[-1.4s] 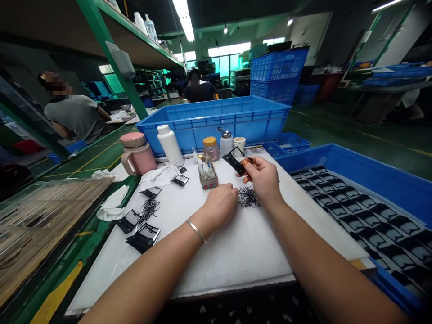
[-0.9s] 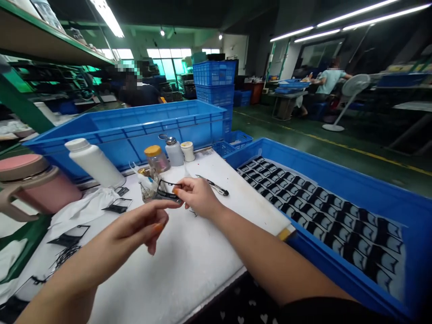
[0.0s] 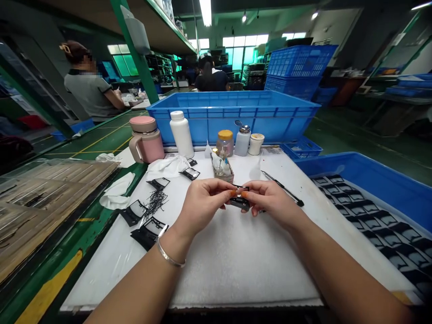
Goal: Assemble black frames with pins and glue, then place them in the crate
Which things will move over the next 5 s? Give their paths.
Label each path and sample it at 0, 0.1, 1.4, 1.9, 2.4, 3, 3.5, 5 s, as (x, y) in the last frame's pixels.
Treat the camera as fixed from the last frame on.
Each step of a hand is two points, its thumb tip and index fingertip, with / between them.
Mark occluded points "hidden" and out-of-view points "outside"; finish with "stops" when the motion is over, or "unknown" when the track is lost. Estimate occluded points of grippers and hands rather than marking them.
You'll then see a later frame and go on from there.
black plastic frame with open window: (238, 197) (239, 198) (235, 195) (235, 192) (235, 193) (235, 190) (231, 188) (236, 186)
left hand: (237, 191)/(238, 191) (239, 191)/(236, 192) (239, 191)/(238, 193) (238, 191)/(237, 193) (236, 190)/(237, 192) (236, 187)/(227, 176) (234, 186)/(224, 173) (224, 178)/(213, 165)
right hand: (239, 192)/(236, 196) (239, 192)/(235, 195) (241, 190)/(232, 192) (243, 191)/(232, 186) (240, 197)/(231, 186) (242, 194)/(232, 185) (243, 193)/(233, 188) (242, 193)/(239, 187)

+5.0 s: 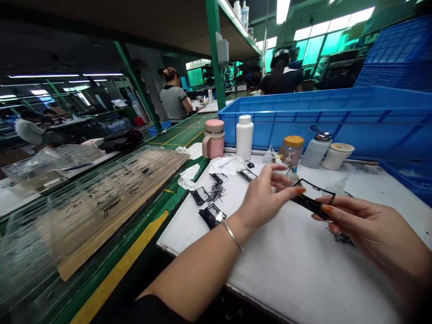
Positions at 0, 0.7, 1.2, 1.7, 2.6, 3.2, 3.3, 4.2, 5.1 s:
black plastic frame with open window: (313, 199) hidden hidden (321, 192) (285, 185) (281, 186) (282, 186) (282, 188) (287, 192)
left hand: (301, 187)/(286, 170) (222, 194)/(226, 196) (219, 177)/(228, 176) (250, 165)/(254, 163) (271, 188)/(276, 186) (269, 187)/(274, 188) (269, 186)/(275, 187) (272, 191)/(273, 191) (280, 191)/(277, 188)

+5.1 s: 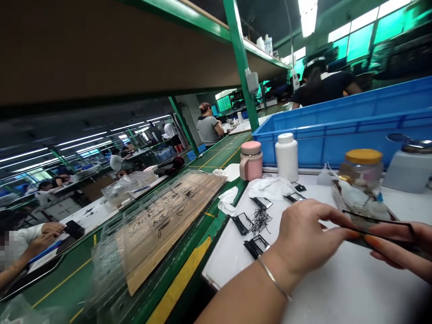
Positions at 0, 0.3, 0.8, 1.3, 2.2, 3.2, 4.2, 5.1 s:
black plastic frame with open window: (378, 232) (380, 234) (375, 227) (375, 229) (374, 227) (376, 227) (374, 231) (361, 212)
left hand: (364, 231)/(357, 226) (384, 238)/(348, 220) (365, 225)/(348, 220) (366, 226)/(349, 222) (367, 226)/(349, 223) (375, 228)/(353, 224) (357, 216)/(346, 214) (357, 217)/(353, 210)
right hand: (370, 236)/(363, 224) (369, 239)/(361, 226) (374, 232)/(370, 227) (374, 232)/(371, 228) (375, 232)/(370, 228) (377, 234)/(374, 230) (390, 222)/(364, 234) (416, 223)/(393, 209)

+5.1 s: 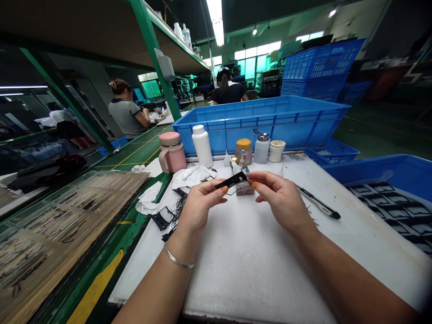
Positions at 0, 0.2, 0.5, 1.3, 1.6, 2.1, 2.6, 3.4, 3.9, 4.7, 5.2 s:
black plastic frame with open window: (232, 183) (235, 187) (239, 192) (234, 185) (241, 185) (238, 192) stops
left hand: (228, 187)/(229, 182) (233, 190)/(234, 187) (233, 191)/(231, 177) (231, 190)/(227, 174) (231, 195)/(242, 184) (238, 198)/(237, 183) (240, 199)/(237, 196) (241, 198)/(235, 197) (236, 196)/(234, 186) (239, 201)/(238, 190) (237, 198)/(236, 188)
right hand: (252, 182)/(246, 176) (246, 186)/(240, 186) (245, 187)/(241, 192) (247, 183)/(244, 179) (249, 183)/(244, 176) (245, 195)/(240, 174) (245, 198)/(240, 179) (244, 198)/(242, 184) (246, 189)/(241, 178) (247, 198)/(240, 178) (244, 190)/(239, 176)

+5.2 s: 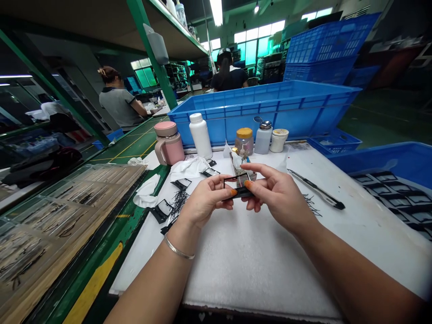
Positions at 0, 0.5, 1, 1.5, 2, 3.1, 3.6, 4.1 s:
left hand: (238, 190)/(236, 179) (234, 185)/(236, 176) (235, 187)/(234, 177) (236, 187)/(235, 178) (237, 188)/(240, 175) (236, 181)/(235, 179) (241, 190)/(240, 187) (242, 191)/(241, 190)
right hand: (246, 181)/(241, 167) (251, 178)/(245, 164) (252, 188)/(243, 165) (248, 186)/(244, 167) (254, 185)/(241, 173) (250, 180)/(247, 174) (254, 182)/(252, 168) (253, 181)/(251, 167)

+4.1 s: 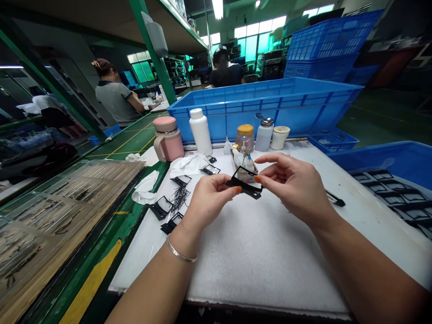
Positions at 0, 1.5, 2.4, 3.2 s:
black plastic frame with open window: (246, 182) (244, 172) stops
small translucent glue bottle: hidden (292, 163) (284, 168) (284, 169)
left hand: (244, 188)/(243, 186) (240, 179)/(240, 180) stops
right hand: (255, 178)/(254, 164) (282, 168)/(292, 156) (275, 172)/(281, 162) (275, 173)/(282, 162)

